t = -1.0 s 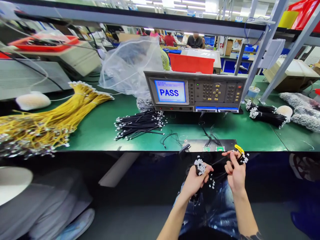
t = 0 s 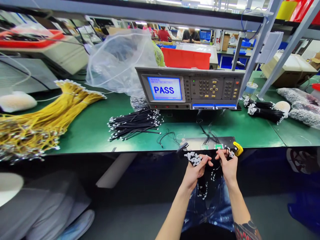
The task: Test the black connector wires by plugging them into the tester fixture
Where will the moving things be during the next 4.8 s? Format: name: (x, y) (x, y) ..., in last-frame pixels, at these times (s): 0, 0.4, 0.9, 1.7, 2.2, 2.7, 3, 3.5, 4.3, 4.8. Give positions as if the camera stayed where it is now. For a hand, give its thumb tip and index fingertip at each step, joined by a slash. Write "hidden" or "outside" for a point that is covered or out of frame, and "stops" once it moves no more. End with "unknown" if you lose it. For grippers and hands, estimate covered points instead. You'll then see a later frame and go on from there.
bundle of black wires with white connectors: (197, 167) (195, 163) (196, 162) (196, 160) (195, 162) (186, 192) (201, 208) (196, 239) outside (200, 231)
bundle of black wires with white connectors: (227, 160) (228, 157) (227, 157) (227, 158) (226, 158) (246, 192) (232, 230) outside outside outside
left hand: (209, 156)/(210, 160) (208, 152)/(207, 155) (208, 151)/(208, 154) (205, 149)/(207, 155) (206, 150)/(207, 157) (203, 182)/(204, 178) (219, 205)/(220, 187) (221, 239)/(223, 213) outside/(227, 239) (225, 229)/(225, 215)
right hand: (219, 148)/(217, 153) (218, 148)/(217, 153) (218, 148)/(217, 152) (217, 149)/(217, 153) (218, 150)/(217, 155) (246, 174)/(245, 186) (226, 217)/(232, 217) outside outside (223, 230)/outside

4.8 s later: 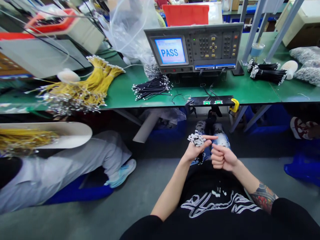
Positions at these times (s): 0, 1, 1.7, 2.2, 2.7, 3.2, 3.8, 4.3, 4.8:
bundle of black wires with white connectors: (197, 144) (204, 139) (198, 141) (191, 146) (201, 153) (216, 149) (208, 147) (195, 144) (198, 124)
bundle of black wires with white connectors: (217, 160) (229, 125) (225, 125) (219, 140) (227, 136) (224, 134) (218, 133) (200, 132) (220, 130)
left hand: (212, 141)/(215, 141) (220, 139)/(219, 134) (211, 134)/(213, 132) (199, 134)/(200, 135) (210, 145)/(210, 152) (227, 149)/(225, 156) (216, 144)/(216, 152) (201, 142)/(203, 150) (210, 122)/(210, 124)
right hand: (212, 143)/(223, 154) (232, 108)/(235, 125) (227, 111)/(229, 127) (211, 128)/(223, 141) (218, 129)/(228, 142) (219, 130)/(209, 134) (215, 128)/(207, 130) (197, 128)/(192, 132) (214, 122)/(222, 133)

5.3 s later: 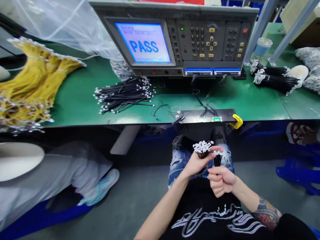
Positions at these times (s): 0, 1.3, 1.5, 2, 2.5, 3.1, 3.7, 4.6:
bundle of black wires with white connectors: (202, 152) (201, 161) (203, 161) (205, 164) (200, 158) (199, 154) (190, 145) (189, 136)
bundle of black wires with white connectors: (218, 170) (213, 172) (215, 173) (214, 174) (229, 148) (229, 144) (225, 138) (224, 130)
left hand: (217, 154)/(220, 148) (215, 164)/(217, 161) (216, 164)/(218, 160) (215, 165)/(219, 161) (209, 149)/(213, 158) (210, 145)/(213, 152) (198, 134)/(201, 134) (202, 127)/(204, 131)
right hand: (208, 170)/(220, 177) (201, 175)/(216, 179) (202, 175)/(216, 178) (203, 174)/(215, 179) (219, 141)/(221, 149) (222, 133)/(218, 132) (221, 125)/(217, 130) (214, 121)/(212, 126)

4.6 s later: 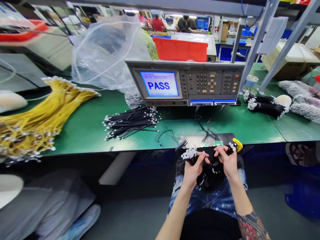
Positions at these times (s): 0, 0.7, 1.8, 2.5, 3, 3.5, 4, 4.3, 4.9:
bundle of black wires with white connectors: (194, 162) (195, 157) (194, 158) (203, 174) (202, 173) (191, 169) (197, 164) (196, 160) (196, 155)
bundle of black wires with white connectors: (227, 155) (234, 156) (229, 156) (235, 161) (236, 158) (228, 157) (227, 155) (228, 154) (233, 156)
left hand: (207, 152)/(208, 156) (206, 147)/(208, 152) (208, 149)/(206, 154) (216, 167)/(219, 175) (215, 163)/(219, 169) (199, 159)/(201, 158) (208, 155)/(210, 160) (208, 150)/(210, 154) (206, 145)/(208, 151)
right hand: (217, 146)/(215, 150) (228, 145)/(225, 157) (220, 147)/(218, 153) (224, 154)/(223, 153) (230, 147)/(230, 150) (219, 147)/(220, 152) (218, 146)/(218, 150) (218, 145)/(218, 149) (223, 148)/(222, 152)

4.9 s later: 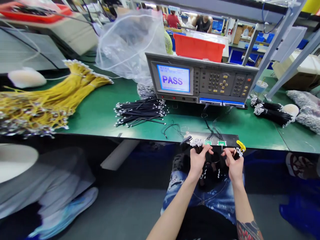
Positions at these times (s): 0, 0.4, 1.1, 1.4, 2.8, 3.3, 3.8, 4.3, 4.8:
bundle of black wires with white connectors: (199, 151) (199, 153) (207, 165) (203, 166) (199, 162) (199, 154) (199, 153) (198, 152) (198, 159)
bundle of black wires with white connectors: (235, 157) (228, 156) (229, 163) (232, 163) (230, 156) (231, 154) (235, 157) (232, 156) (238, 163)
left hand: (211, 143)/(211, 149) (212, 147)/(211, 154) (221, 165)/(219, 167) (217, 158)/(218, 166) (212, 153)/(212, 158) (211, 147)/(210, 151) (209, 144)/(209, 150) (210, 143)/(209, 151) (212, 155)/(212, 159)
right hand: (226, 148)/(224, 151) (222, 146)/(218, 152) (213, 158)/(214, 158) (220, 153)/(221, 155) (222, 145)/(220, 149) (222, 144)/(220, 148) (226, 147)/(223, 150) (223, 145)/(219, 149) (236, 153)/(233, 161)

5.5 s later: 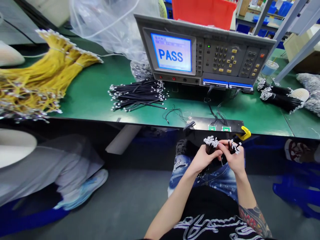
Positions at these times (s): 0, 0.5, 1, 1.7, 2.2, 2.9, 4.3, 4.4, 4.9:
bundle of black wires with white connectors: (210, 150) (214, 150) (211, 150) (211, 148) (195, 147) (200, 143) (201, 139) stops
bundle of black wires with white connectors: (232, 151) (237, 152) (238, 149) (242, 147) (239, 145) (235, 139) (243, 147) stops
left hand: (226, 149)/(221, 151) (228, 149)/(225, 154) (224, 144)/(223, 152) (222, 144)/(219, 150) (209, 139)/(208, 141) (214, 136)/(213, 140) (213, 130)/(212, 134) stops
right hand: (219, 144)/(217, 145) (223, 145)/(220, 145) (227, 141)/(222, 141) (234, 137)/(230, 139) (232, 133)/(229, 137) (226, 131)/(224, 135) (238, 139)/(234, 145) (237, 139)/(234, 145) (235, 139)/(231, 145)

